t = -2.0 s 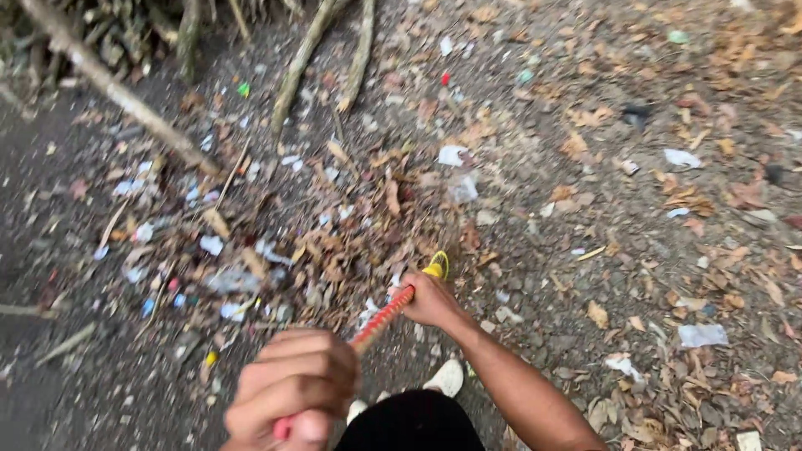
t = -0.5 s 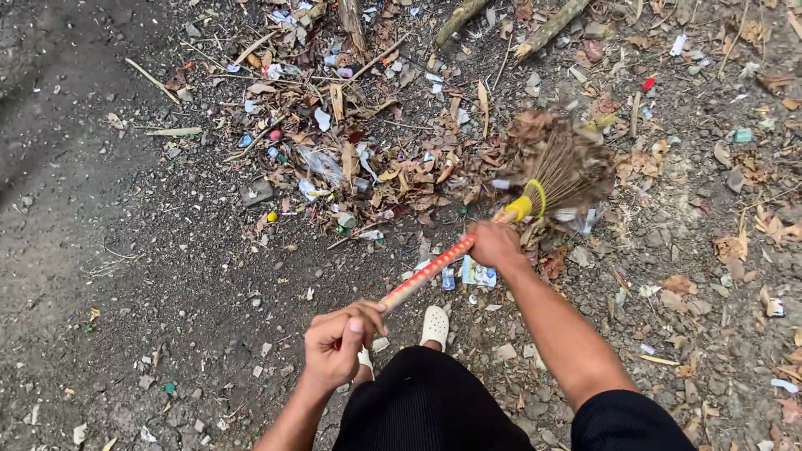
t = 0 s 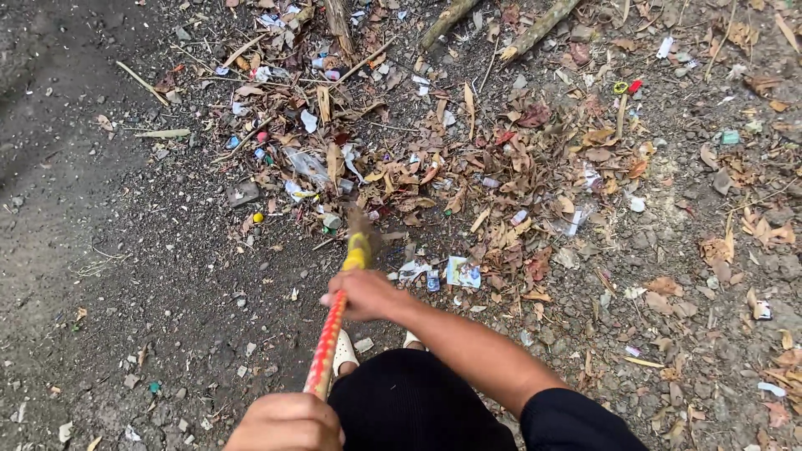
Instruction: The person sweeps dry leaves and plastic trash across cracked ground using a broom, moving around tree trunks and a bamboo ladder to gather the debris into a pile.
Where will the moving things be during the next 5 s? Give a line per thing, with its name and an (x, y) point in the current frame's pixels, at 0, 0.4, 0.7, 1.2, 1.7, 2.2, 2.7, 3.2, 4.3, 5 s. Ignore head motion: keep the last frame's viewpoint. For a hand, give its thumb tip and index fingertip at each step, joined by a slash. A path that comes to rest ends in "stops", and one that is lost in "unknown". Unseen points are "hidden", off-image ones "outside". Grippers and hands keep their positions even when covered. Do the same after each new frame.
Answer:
stick broom with red patterned handle: (335, 316) (392, 303) (414, 292) (291, 429) (372, 389) outside (481, 375) (536, 386) (583, 420) outside
left hand: outside (340, 379)/(342, 392) (297, 379)/(323, 395) outside outside outside outside outside outside outside
right hand: (326, 305)/(344, 304) (401, 298)/(407, 293) (429, 274)/(439, 273) (300, 379)/(316, 371) (408, 346)/(409, 337) (335, 419)/(354, 413) (475, 342)/(473, 337) (498, 339)/(496, 331) (546, 354)/(556, 350) (540, 421)/(538, 412)

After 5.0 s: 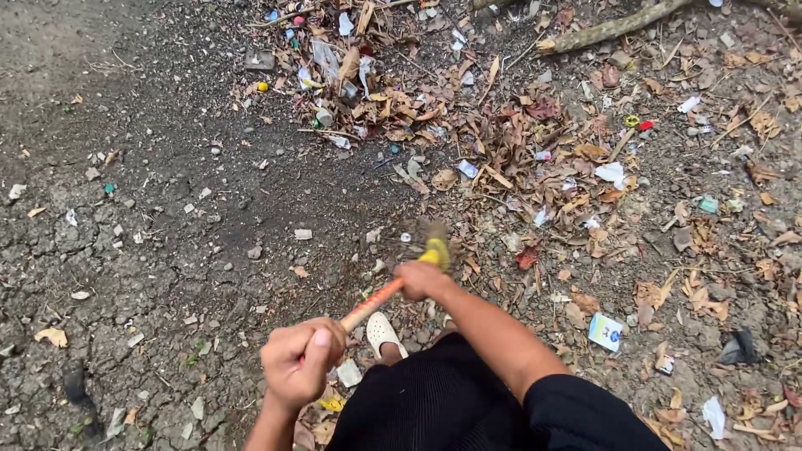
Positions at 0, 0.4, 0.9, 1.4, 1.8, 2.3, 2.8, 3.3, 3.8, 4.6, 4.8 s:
stick broom with red patterned handle: (388, 291) (469, 254) (481, 260) (525, 229) (453, 207) (444, 147) (453, 105) (332, 131) (248, 105) (274, 58) (301, 51)
left hand: (330, 330)/(322, 363) (422, 305)/(409, 336) (527, 278)/(502, 308) (527, 277)/(495, 310) (565, 259)/(530, 271) (446, 123)/(425, 144) (382, 62)/(365, 104) (365, 179)/(344, 189) (262, 152)/(250, 158) outside/(147, 15) outside/(169, 19)
right hand: (402, 292)/(404, 288) (469, 254)/(472, 251) (459, 270)/(458, 265) (500, 242)/(505, 237) (411, 226)/(416, 217) (446, 174)/(445, 168) (447, 132)/(465, 142) (317, 152)/(327, 146) (246, 131)/(257, 122) (318, 104)/(320, 105) (335, 97)/(344, 96)

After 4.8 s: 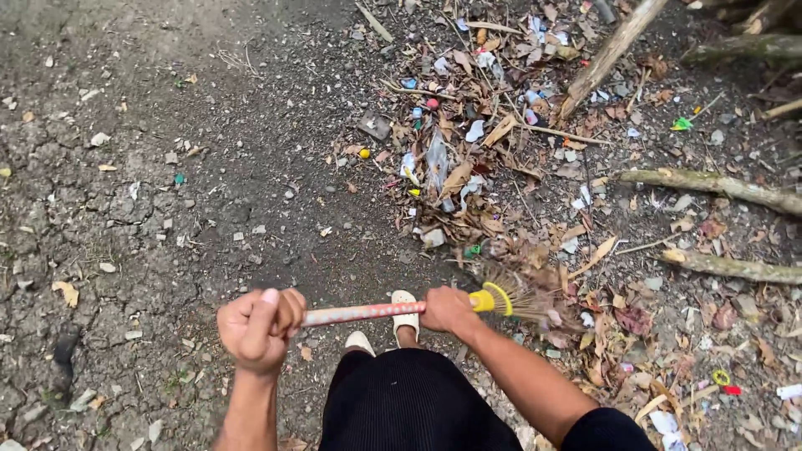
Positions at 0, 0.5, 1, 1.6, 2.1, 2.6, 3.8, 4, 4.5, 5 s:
stick broom with red patterned handle: (403, 308) (360, 307) (348, 272) (419, 299) (314, 263) (369, 182) (422, 162) (447, 158) (529, 235) (492, 215)
left hand: (259, 290)/(263, 328) (98, 336)/(117, 377) (229, 289)/(214, 325) (297, 251)/(278, 281) (99, 418)/(80, 396) (272, 164)/(256, 200) (324, 177)/(285, 175) (410, 118)/(369, 140) (478, 163)/(452, 176) (383, 135)/(365, 162)
right hand: (419, 314)/(428, 308) (387, 303)/(398, 299) (371, 273)/(377, 264) (440, 308)/(449, 305) (341, 228)/(356, 240) (379, 198)/(384, 194) (418, 169)/(427, 177) (436, 183)/(440, 181) (527, 261)/(533, 255) (496, 245)/(505, 244)

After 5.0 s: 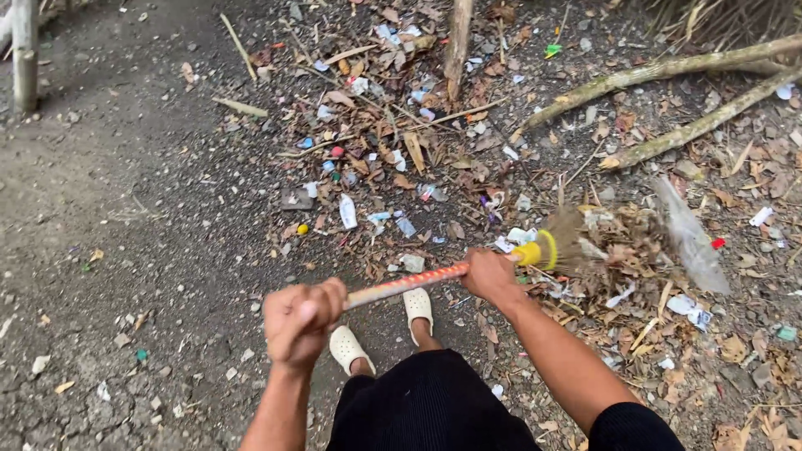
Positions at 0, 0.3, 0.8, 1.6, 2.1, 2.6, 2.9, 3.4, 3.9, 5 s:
stick broom with red patterned handle: (445, 273) (281, 345) (155, 362) (164, 361) (315, 312) (292, 327) (383, 308) (400, 324) (372, 340) (380, 435)
left hand: (306, 308)/(305, 331) outside outside outside (143, 385)/(138, 421) outside (284, 357)/(276, 395) outside (311, 437)/outside outside
right hand: (465, 275)/(471, 268) (303, 314)/(323, 309) (203, 336)/(212, 327) (200, 329)/(217, 321) (355, 303)/(359, 298) (303, 300)/(320, 296) (399, 306)/(405, 299) (395, 301)/(409, 299) (377, 325)/(383, 318) (395, 391)/(401, 378)

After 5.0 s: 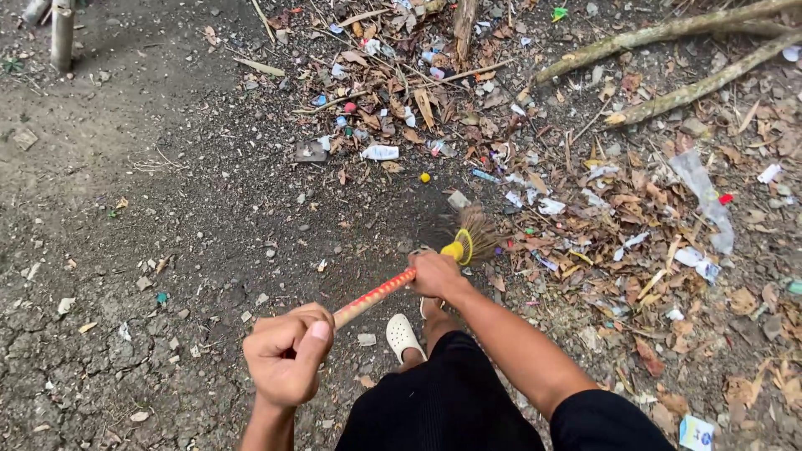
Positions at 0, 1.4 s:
stick broom with red patterned handle: (399, 281) (605, 288)
left hand: (319, 320)/(296, 360) (559, 338)/(542, 371)
right hand: (409, 280)/(415, 271) (576, 277)/(583, 277)

